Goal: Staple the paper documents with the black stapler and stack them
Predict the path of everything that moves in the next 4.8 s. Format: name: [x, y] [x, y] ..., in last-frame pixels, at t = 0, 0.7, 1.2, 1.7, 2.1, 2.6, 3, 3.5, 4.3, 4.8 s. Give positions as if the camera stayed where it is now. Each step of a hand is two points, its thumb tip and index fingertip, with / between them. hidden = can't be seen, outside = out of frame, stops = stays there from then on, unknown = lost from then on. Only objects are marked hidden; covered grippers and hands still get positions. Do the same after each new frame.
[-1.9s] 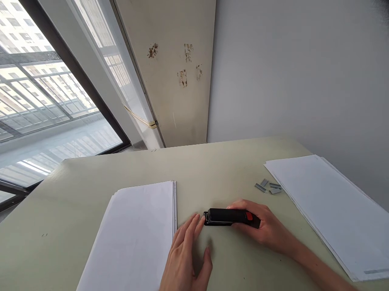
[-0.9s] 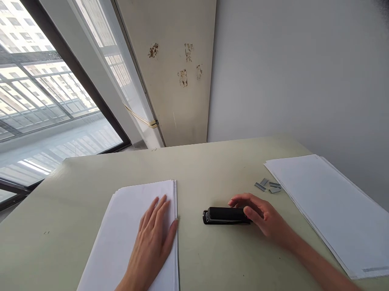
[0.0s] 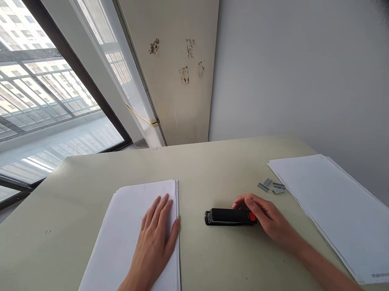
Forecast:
bunch of staple strips: [271, 187] [271, 187] [266, 187] [224, 182] [191, 178] [152, 174] [163, 169] stops
left hand: [176, 222]/[174, 201] [177, 221]/[174, 200] [176, 223]/[173, 202] [176, 224]/[172, 205] [175, 225]/[173, 207] [174, 227]/[172, 207] [175, 225]/[173, 204] [177, 222]/[174, 201] [177, 222]/[173, 200] [183, 225]/[183, 205]
right hand: [245, 198]/[236, 210] [244, 200]/[235, 208] [254, 189]/[252, 177] [221, 169]/[214, 159] [178, 174]/[168, 170] [148, 173]/[140, 176] [221, 174]/[216, 181] [256, 207]/[245, 208] [250, 211]/[239, 213] [244, 227]/[238, 212]

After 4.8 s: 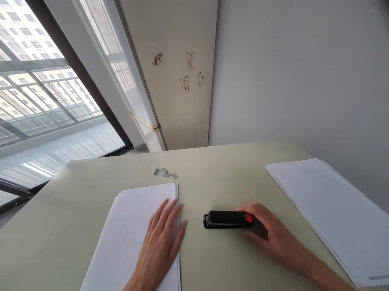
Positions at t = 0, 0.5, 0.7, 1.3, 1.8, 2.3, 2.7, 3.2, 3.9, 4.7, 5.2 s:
single staple strip: [174, 175] [174, 175] [174, 175] [174, 175] [174, 175] [174, 175] [175, 174] [178, 182] [164, 222] [180, 225] [196, 221]
left hand: [184, 226]/[183, 207] [210, 220]/[212, 217] [205, 221]/[208, 216] [191, 224]/[193, 222] [192, 229]/[193, 221] [174, 176]/[175, 172] [181, 173]/[177, 174] [177, 179]/[177, 186] [158, 218]/[159, 220] [176, 228]/[179, 224] [194, 227]/[198, 219]

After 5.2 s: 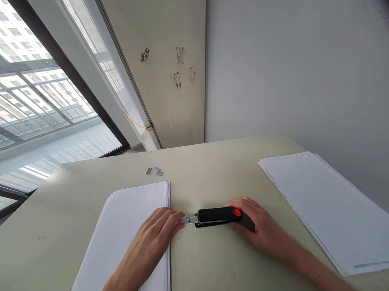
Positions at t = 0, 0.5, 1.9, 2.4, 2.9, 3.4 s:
single staple strip: [185, 220] [187, 220] [189, 220] [194, 218] hidden hidden
left hand: [182, 226]/[186, 218] [183, 226]/[189, 219] [187, 244]/[189, 219] [193, 238]/[196, 216] [200, 232]/[210, 219] [199, 230]/[213, 224]

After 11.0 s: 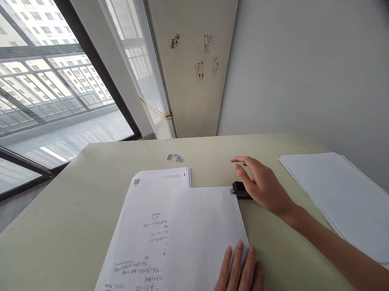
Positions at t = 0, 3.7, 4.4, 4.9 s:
black stapler with red button: [253, 191] [253, 191] [249, 187] [239, 197]
white paper document: [205, 240] [353, 201] [347, 197] [347, 197]
left hand: [258, 267]/[259, 266] [196, 203]/[196, 185] stops
right hand: [236, 166]/[231, 164] [323, 166]/[339, 172] [250, 193]/[249, 189] [242, 202]/[237, 196]

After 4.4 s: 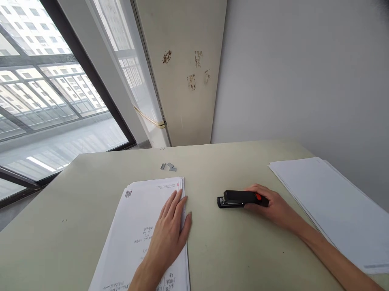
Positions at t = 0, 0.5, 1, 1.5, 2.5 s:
black stapler with red button: [240, 199] [229, 211] stops
left hand: [190, 216]/[189, 197] [190, 215]/[191, 196] [190, 214]/[190, 195] [190, 214]/[191, 195] [172, 205]/[180, 194]
right hand: [243, 203]/[243, 199] [236, 213]/[231, 207] [245, 199]/[232, 199] [245, 199]/[232, 199] [245, 199]/[233, 204]

